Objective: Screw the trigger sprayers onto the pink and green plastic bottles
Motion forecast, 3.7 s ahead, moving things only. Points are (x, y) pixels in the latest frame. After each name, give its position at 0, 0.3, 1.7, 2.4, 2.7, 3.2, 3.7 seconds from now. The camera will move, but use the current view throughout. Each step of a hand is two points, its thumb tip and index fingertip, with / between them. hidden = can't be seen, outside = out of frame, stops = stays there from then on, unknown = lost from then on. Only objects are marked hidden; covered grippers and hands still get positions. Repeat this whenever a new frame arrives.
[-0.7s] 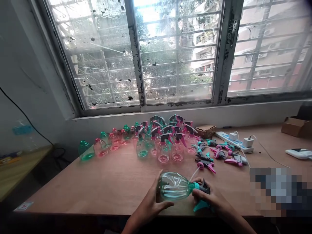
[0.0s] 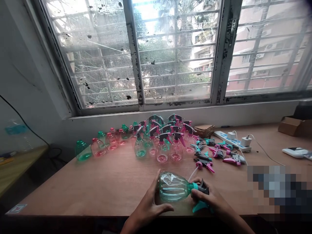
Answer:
left hand: (172, 209)/(160, 169) (172, 204)/(160, 168) (170, 201)/(161, 169) (169, 205)/(160, 168) (170, 203)/(163, 171) (170, 208)/(162, 170) (170, 205)/(162, 169)

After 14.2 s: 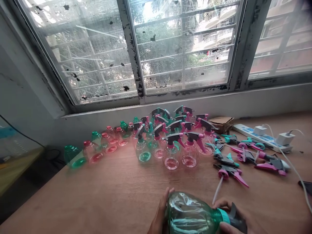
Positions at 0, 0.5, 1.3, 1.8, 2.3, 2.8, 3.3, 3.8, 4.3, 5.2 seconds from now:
teal and grey trigger sprayer: hidden hidden (235, 221) (236, 220) (238, 224) (237, 224) (238, 225) stops
left hand: (175, 233)/(168, 190) (173, 222)/(168, 189) outside/(168, 189) outside/(167, 186) outside/(169, 186) outside/(168, 184) outside/(167, 185) outside/(169, 187) outside/(170, 188) outside/(172, 190)

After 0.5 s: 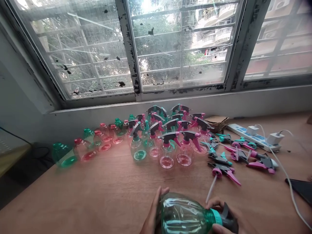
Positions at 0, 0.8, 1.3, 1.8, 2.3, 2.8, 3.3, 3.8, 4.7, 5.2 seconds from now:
teal and grey trigger sprayer: hidden (229, 221) (230, 220) (232, 223) (231, 223) (232, 225) (230, 225) (231, 227) (231, 225) (231, 221)
left hand: (167, 222)/(163, 188) outside/(163, 189) outside/(162, 186) outside/(164, 185) outside/(163, 184) outside/(162, 185) outside/(164, 187) outside/(165, 188) outside/(167, 190) outside/(166, 189)

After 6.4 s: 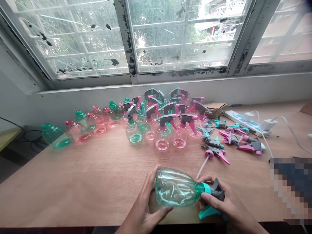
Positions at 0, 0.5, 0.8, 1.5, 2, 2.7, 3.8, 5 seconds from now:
left hand: (167, 206)/(157, 168) (170, 209)/(158, 168) (172, 218)/(159, 170) (171, 217)/(157, 169) (172, 215)/(158, 169) (171, 220)/(158, 170) (171, 217)/(158, 169) (172, 217)/(161, 171)

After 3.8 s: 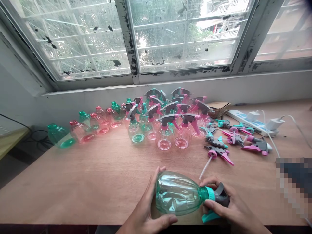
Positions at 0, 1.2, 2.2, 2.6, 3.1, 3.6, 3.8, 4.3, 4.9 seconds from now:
left hand: (173, 218)/(160, 169) (174, 217)/(163, 171) (172, 216)/(161, 170) (172, 218)/(162, 172) (176, 225)/(162, 170) (171, 218)/(161, 170) (172, 220)/(161, 170) (175, 226)/(161, 170) (173, 216)/(159, 168)

